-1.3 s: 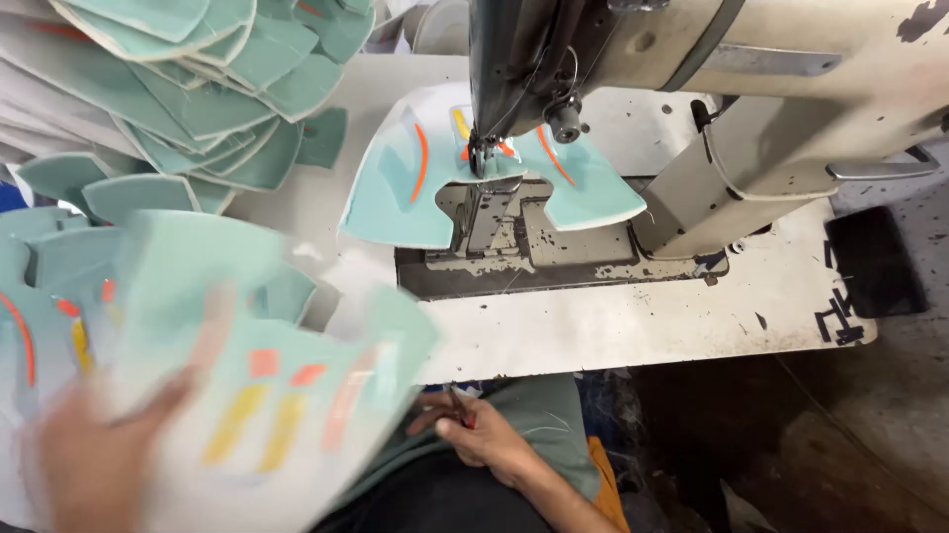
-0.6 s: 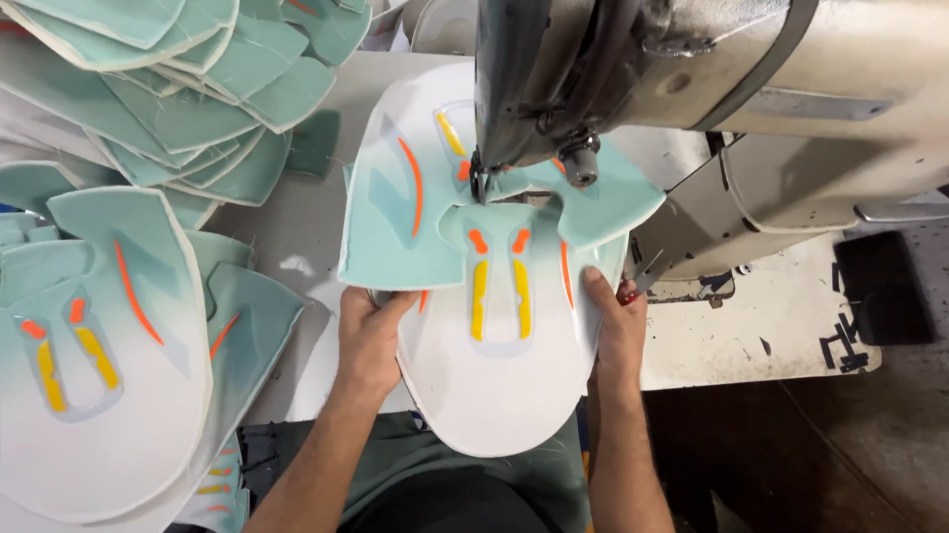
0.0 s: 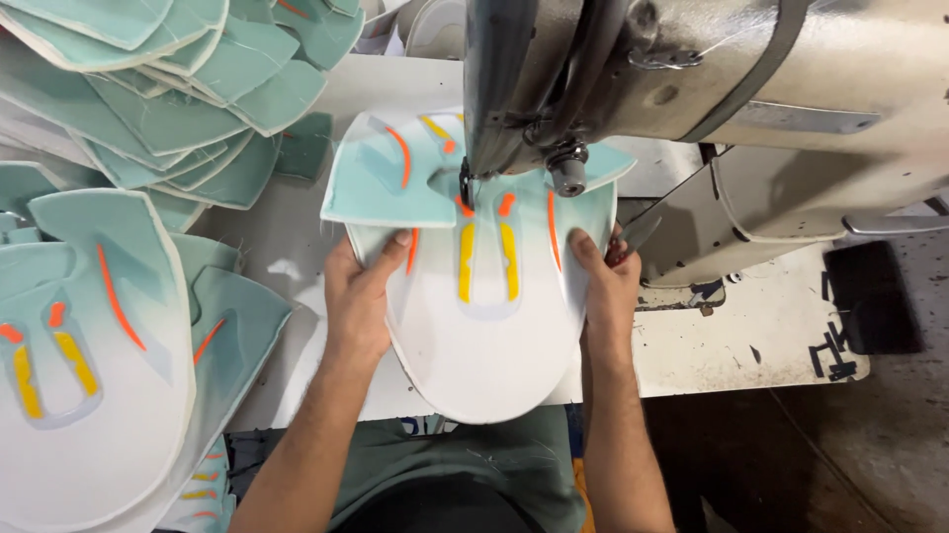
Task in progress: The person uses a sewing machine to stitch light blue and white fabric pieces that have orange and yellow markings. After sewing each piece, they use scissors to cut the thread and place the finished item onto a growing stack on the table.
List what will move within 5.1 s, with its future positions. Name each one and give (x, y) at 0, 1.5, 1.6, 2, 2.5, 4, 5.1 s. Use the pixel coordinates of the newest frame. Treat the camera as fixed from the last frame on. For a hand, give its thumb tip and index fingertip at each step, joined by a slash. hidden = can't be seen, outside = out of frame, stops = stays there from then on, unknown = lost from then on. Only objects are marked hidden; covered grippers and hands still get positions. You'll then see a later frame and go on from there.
small red-handled thread scissors: (626, 246) hidden (653, 292) (640, 263) (623, 223) (648, 351) (626, 252)
light blue and white fabric piece: (445, 163) hidden outside hidden hidden hidden hidden
light blue and white fabric piece: (488, 274) (498, 249) (498, 249) (492, 265) (491, 250) (493, 221) (482, 237)
right hand: (577, 234)/(577, 220) (638, 237)/(642, 232) (634, 280)/(630, 289) (621, 242)/(630, 207) (570, 218)/(575, 201) (586, 318)/(574, 307) (576, 246)/(577, 240)

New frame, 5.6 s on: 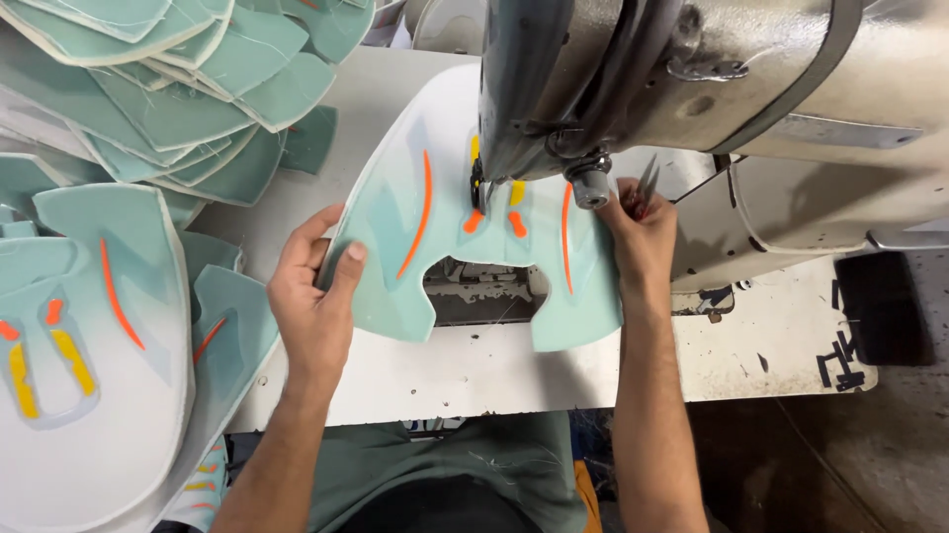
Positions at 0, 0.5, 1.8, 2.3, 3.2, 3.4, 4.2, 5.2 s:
small red-handled thread scissors: (644, 192) hidden hidden hidden (545, 354) (465, 403) (634, 308) hidden
light blue and white fabric piece: (486, 207) (505, 178) (495, 185) (494, 176) stops
light blue and white fabric piece: (59, 370) (59, 370) (59, 370) (59, 370) (59, 356) (270, 385) (497, 302) (507, 244)
left hand: (360, 244)/(343, 210) (160, 361)/(127, 343) (417, 248)/(370, 191) (374, 265)/(343, 224) outside (192, 395)/(140, 353) (428, 307)/(417, 265) (312, 218)/(294, 178)
right hand: (601, 190)/(600, 194) (623, 287)/(610, 279) (866, 498)/(842, 500) unknown

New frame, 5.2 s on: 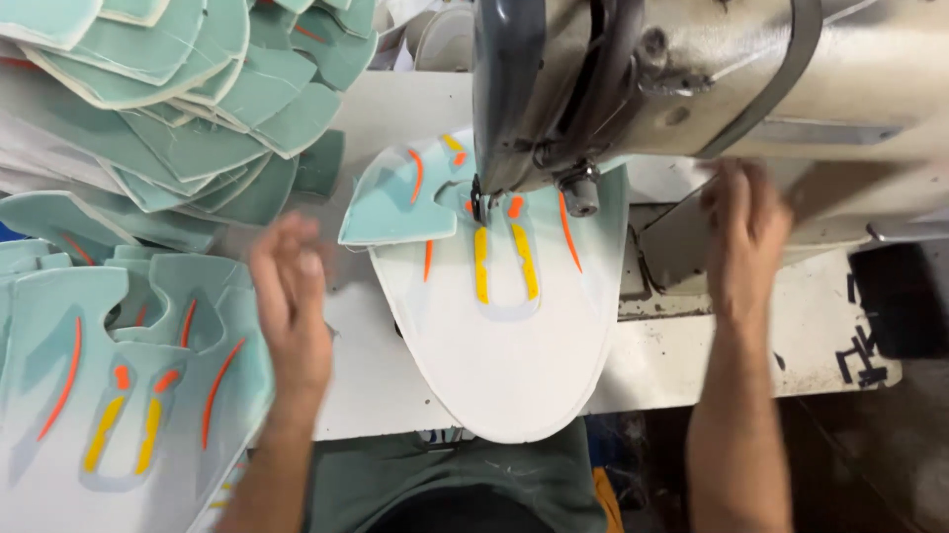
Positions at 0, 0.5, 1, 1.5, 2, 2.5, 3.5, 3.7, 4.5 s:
small red-handled thread scissors: hidden hidden (634, 196) (633, 270) (639, 240) (630, 201) (657, 357) (652, 345) (636, 299)
light blue and white fabric piece: (442, 178) (437, 162) outside hidden hidden hidden hidden hidden hidden
light blue and white fabric piece: (504, 274) (504, 274) (504, 274) (501, 283) (507, 265) (496, 226) (511, 224) (516, 232) (492, 276)
left hand: (319, 258)/(303, 220) (410, 156)/(382, 109) outside (435, 350)/(415, 302) (463, 334)/(437, 290) (449, 283)/(428, 244) (461, 295)/(466, 287) (442, 282)/(448, 267) (364, 334)/(355, 299)
right hand: (729, 175)/(705, 173) (538, 189)/(552, 166) (629, 210)/(630, 206) (610, 267)/(634, 220) (582, 244)/(591, 222) (581, 208)/(589, 188) (611, 330)/(598, 317) (592, 300)/(598, 260) (611, 294)/(616, 278)

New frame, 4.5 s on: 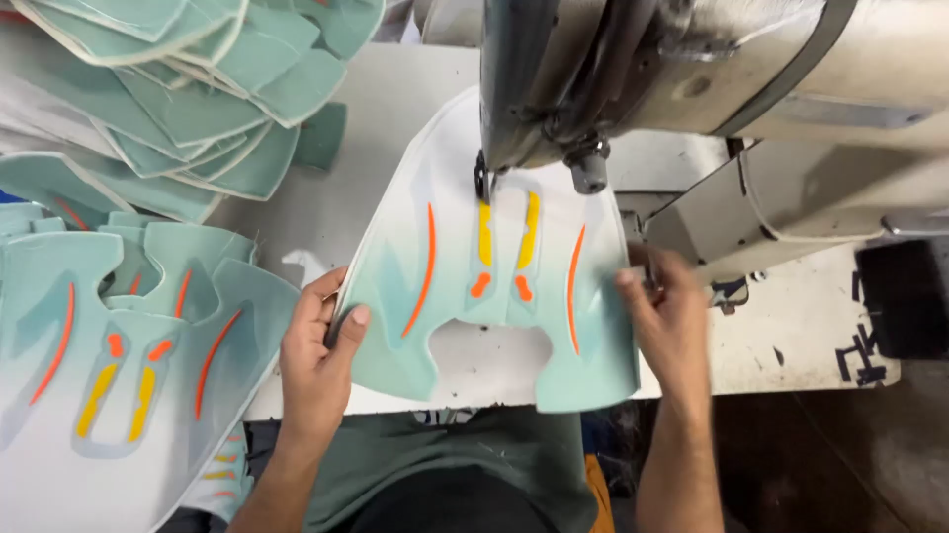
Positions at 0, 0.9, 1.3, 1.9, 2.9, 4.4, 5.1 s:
small red-handled thread scissors: (649, 281) (638, 336) (634, 354) (509, 382) (635, 267) hidden hidden
light blue and white fabric piece: (501, 252) (467, 175) (457, 184) (457, 184) (457, 184) (428, 21) (411, 9)
light blue and white fabric piece: (116, 400) (116, 400) (140, 385) (354, 372) (499, 281) (487, 258) (487, 258)
left hand: (365, 311)/(355, 275) (282, 279)/(282, 264) (128, 393)/(4, 399) (293, 360)/(271, 328) (422, 288)/(412, 248) (383, 40)/outside outside
right hand: (624, 276)/(630, 258) (658, 219)/(638, 217) (607, 344)/(593, 341) (503, 388)/(488, 388) (588, 258)/(585, 247) (584, 146)/(597, 129) (545, 115)/(539, 102)

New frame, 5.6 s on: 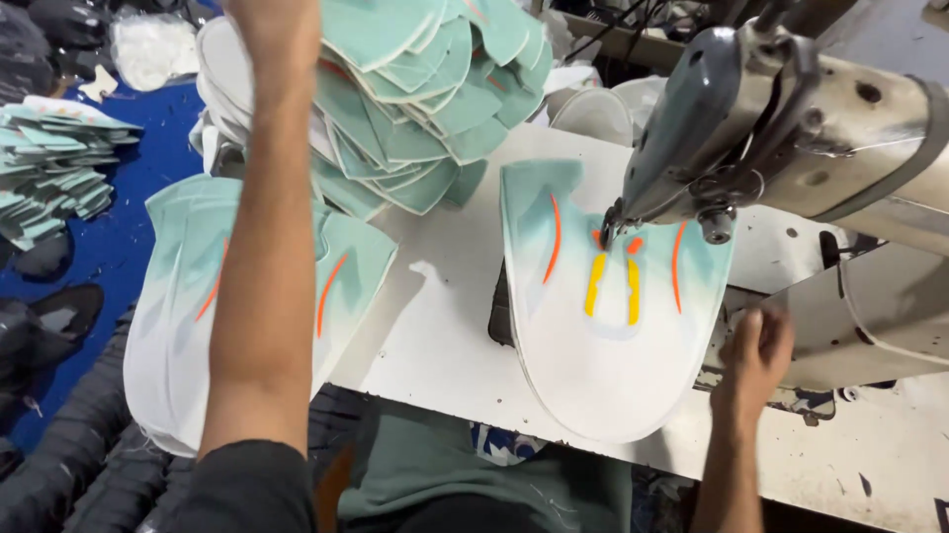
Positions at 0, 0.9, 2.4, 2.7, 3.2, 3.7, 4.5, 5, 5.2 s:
small red-handled thread scissors: hidden (734, 305) (688, 355) (744, 393) (637, 370) (721, 363) (706, 389) (699, 402) (666, 388)
light blue and white fabric piece: (614, 293) (624, 277) (642, 238) (640, 235) (638, 249) (612, 284) (599, 223) (595, 209) (595, 209)
light blue and white fabric piece: (222, 311) (222, 311) (222, 311) (222, 311) (222, 311) (222, 311) (222, 311) (255, 310) (261, 309)
right hand: (745, 312)/(743, 309) (683, 294)/(692, 267) (654, 326)/(665, 308) (700, 353)/(691, 339) (630, 360)/(653, 325) (688, 345)/(707, 338) (712, 257)/(717, 260) (676, 390)/(662, 384) (639, 382)/(624, 377)

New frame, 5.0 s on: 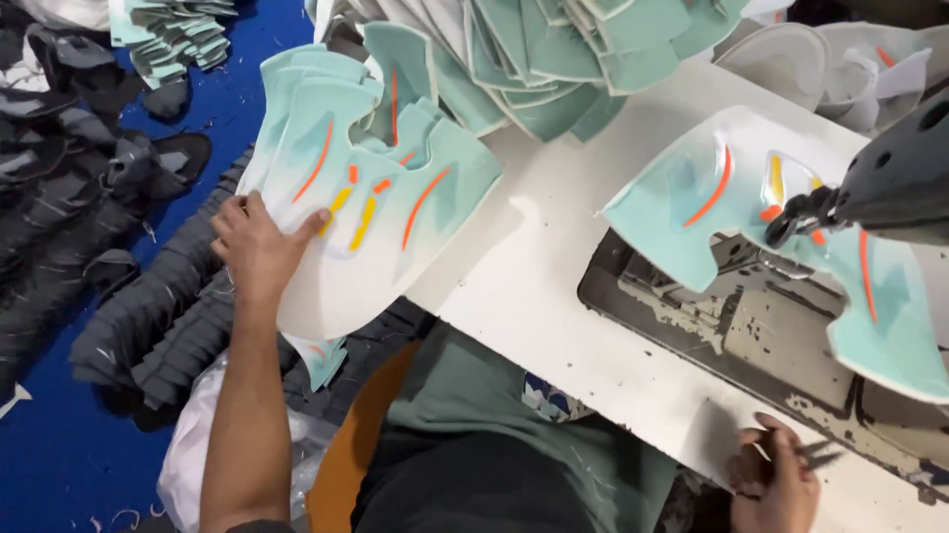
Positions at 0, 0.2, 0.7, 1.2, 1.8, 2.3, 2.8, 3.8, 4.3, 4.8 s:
small red-handled thread scissors: (808, 456) (778, 431) (640, 427) (611, 418) (886, 443) (933, 385) hidden hidden hidden (918, 374)
light blue and white fabric piece: (778, 215) (778, 215) (778, 215) (778, 215) (778, 215) (778, 215) (778, 215) (868, 98) outside hidden
light blue and white fabric piece: (348, 215) (355, 215) (358, 204) (444, 336) (723, 356) (756, 321) (816, 313) (816, 313) (816, 313) (765, 309)
left hand: (324, 216)/(256, 192) (325, 209)/(254, 191) (307, 192)/(261, 158) (407, 287)/(409, 237) (662, 311)/(665, 286) (696, 278)/(697, 253) (690, 176)/(680, 124) (823, 72)/(871, 29) outside (681, 343)/(672, 294)
right hand: (783, 434)/(765, 420) (744, 413)/(725, 401) (617, 416)/(596, 406) (612, 412)/(584, 396) (838, 403)/(823, 385) (875, 346)/(861, 340) outside (888, 232)/(884, 206) (814, 442)/(816, 426) (884, 347)/(897, 313)

